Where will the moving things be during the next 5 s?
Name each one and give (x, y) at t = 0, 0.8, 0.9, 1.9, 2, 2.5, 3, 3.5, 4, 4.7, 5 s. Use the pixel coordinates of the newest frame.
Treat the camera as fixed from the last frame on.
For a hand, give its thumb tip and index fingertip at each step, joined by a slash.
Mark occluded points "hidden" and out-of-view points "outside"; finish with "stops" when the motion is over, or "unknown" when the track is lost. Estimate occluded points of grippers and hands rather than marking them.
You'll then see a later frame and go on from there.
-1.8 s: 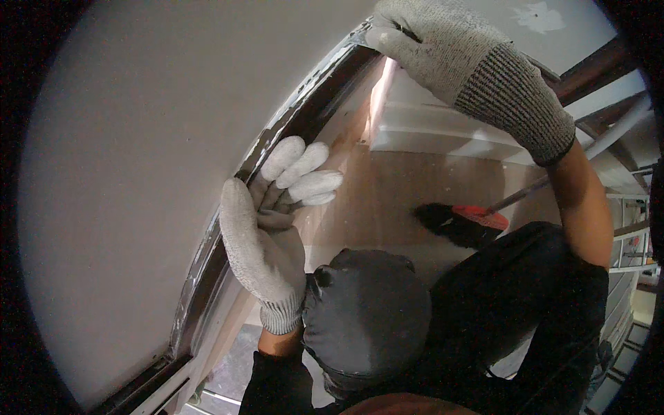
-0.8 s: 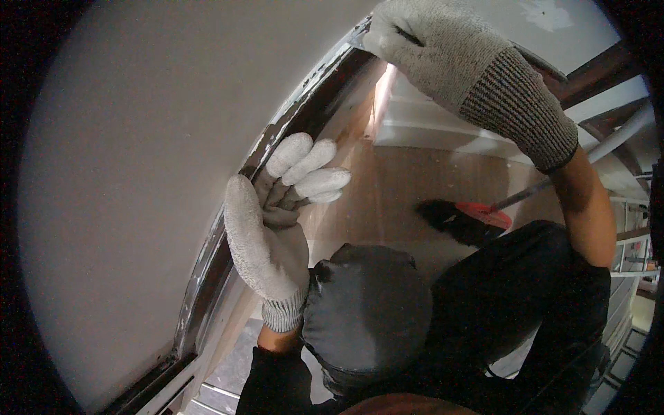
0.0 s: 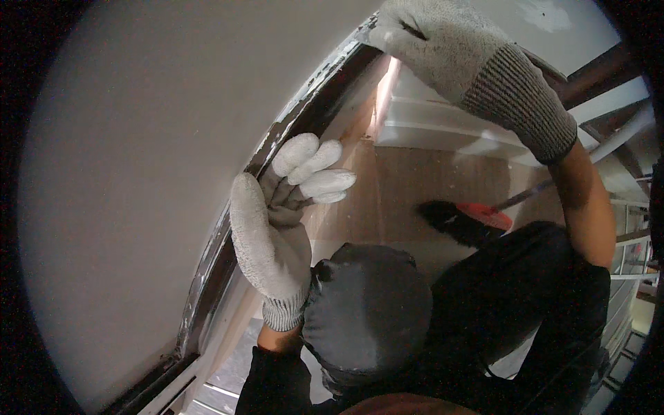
red utility knife: (409, 31) (405, 34) (412, 27) (407, 33) (410, 27) (404, 33) (401, 37) (397, 42) (386, 61) (385, 69) (377, 89)
right hand: (357, 25)/(380, 28) (386, 32)/(405, 42) (390, 27)/(410, 42) (388, 39)/(406, 41) (386, 42)/(402, 38) (362, 38)/(379, 38) (373, 43)/(403, 56) (380, 52)/(403, 64) (372, 57)/(394, 78) (348, 82)/(369, 92) (360, 86)/(381, 95)

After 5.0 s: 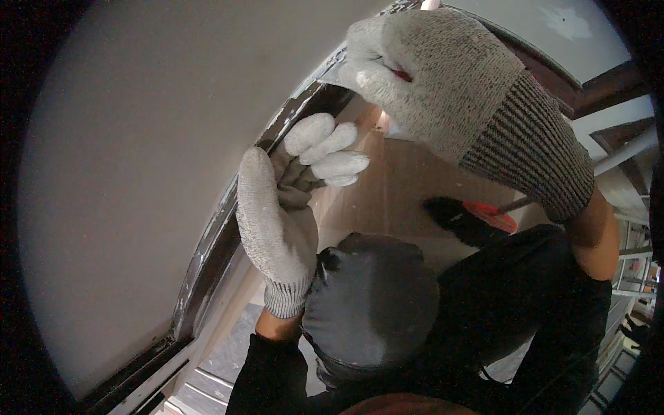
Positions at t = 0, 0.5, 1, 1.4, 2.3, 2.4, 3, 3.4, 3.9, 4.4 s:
red utility knife: (397, 74) (402, 69) (424, 37) (424, 35) (394, 103) (396, 102) (367, 121) (385, 105) (387, 120) (375, 120)
left hand: (240, 158)/(318, 122) (243, 160)/(324, 125) (244, 161)/(322, 128) (248, 158)/(323, 125) (241, 161)/(314, 127) (246, 160)/(323, 127) (239, 163)/(317, 128) (242, 163)/(315, 132) (244, 166)/(318, 137) (248, 166)/(322, 138)
right hand: (379, 69)/(400, 80) (385, 58)/(404, 70) (398, 45)/(408, 57) (394, 45)/(406, 55) (382, 86)/(378, 54) (380, 56)/(377, 51) (360, 94)/(350, 67) (368, 80)/(365, 69) (369, 109)/(358, 80) (358, 104)/(354, 82)

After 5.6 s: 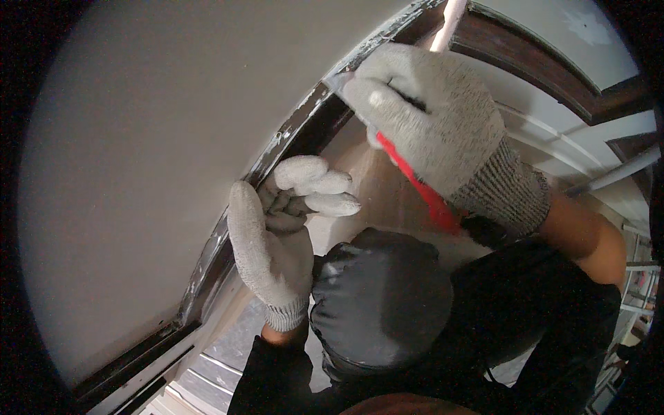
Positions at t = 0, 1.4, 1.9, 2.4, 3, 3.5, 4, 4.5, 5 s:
red utility knife: (388, 145) (363, 175) (478, 100) (450, 77) (488, 59) (468, 62) (476, 57) (489, 62) (526, 64)
left hand: (219, 197)/(308, 163) (232, 199)/(310, 165) (387, 211)/(390, 166) (396, 104)/(394, 46) (403, 140)/(412, 76) (272, 252)/(266, 221) (422, 78)/(434, 29) (306, 214)/(311, 158) (407, 102)/(402, 46)
right hand: (371, 112)/(343, 83) (344, 154)/(332, 127) (460, 11)/(450, 19) (449, 4)/(439, 3) outside outside outside outside/(480, 15) outside/(518, 1)

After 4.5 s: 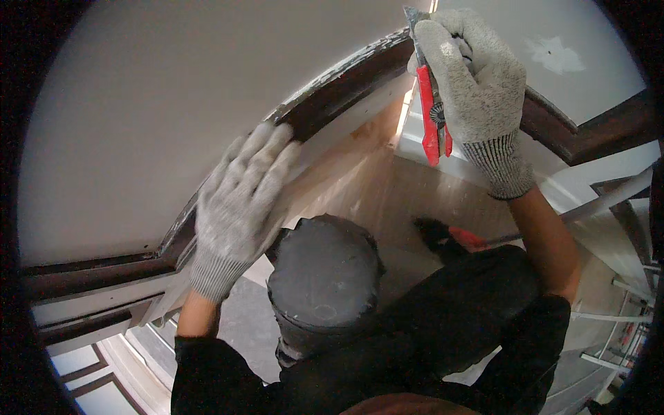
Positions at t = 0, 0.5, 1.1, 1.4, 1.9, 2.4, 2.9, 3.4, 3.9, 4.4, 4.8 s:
red utility knife: (427, 88) (462, 89) (464, 87) (460, 88) (459, 92) (454, 99) (461, 113) (425, 104) (423, 107) (449, 95) (471, 107)
left hand: (280, 190)/(290, 147) (371, 119)/(373, 76) (402, 94)/(409, 53) (352, 121)/(363, 76) (404, 93)/(411, 42) (291, 158)/(302, 110) (391, 131)/(409, 79) (191, 226)/(180, 208) (346, 141)/(353, 87) (346, 147)/(342, 96) (398, 91)/(410, 58)
right hand: (439, 29)/(427, 51) (474, 29)/(466, 35) (477, 26)/(464, 32) (472, 33)/(464, 37) (469, 33)/(459, 36) (461, 44)/(454, 52) (468, 49)/(459, 61) (422, 48)/(424, 57) (424, 50)/(419, 56) (455, 35)/(443, 47) (488, 41)/(474, 43)

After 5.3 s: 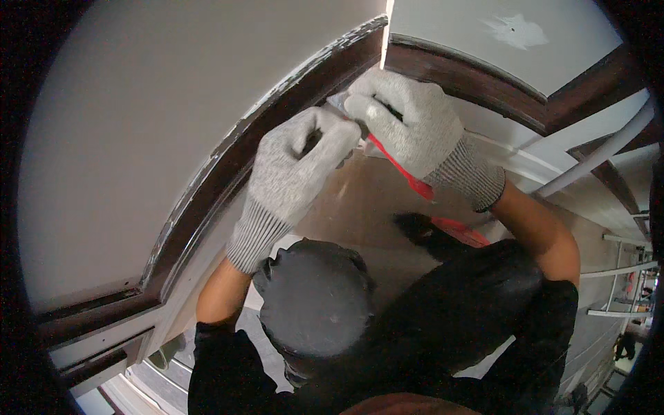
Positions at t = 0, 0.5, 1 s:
red utility knife: (378, 144) (366, 162) (340, 122)
left hand: (350, 128)/(343, 142) (313, 129)/(325, 151) (283, 122)/(303, 139)
right hand: (358, 102)/(355, 94) (370, 156)/(351, 139) (334, 122)/(341, 129)

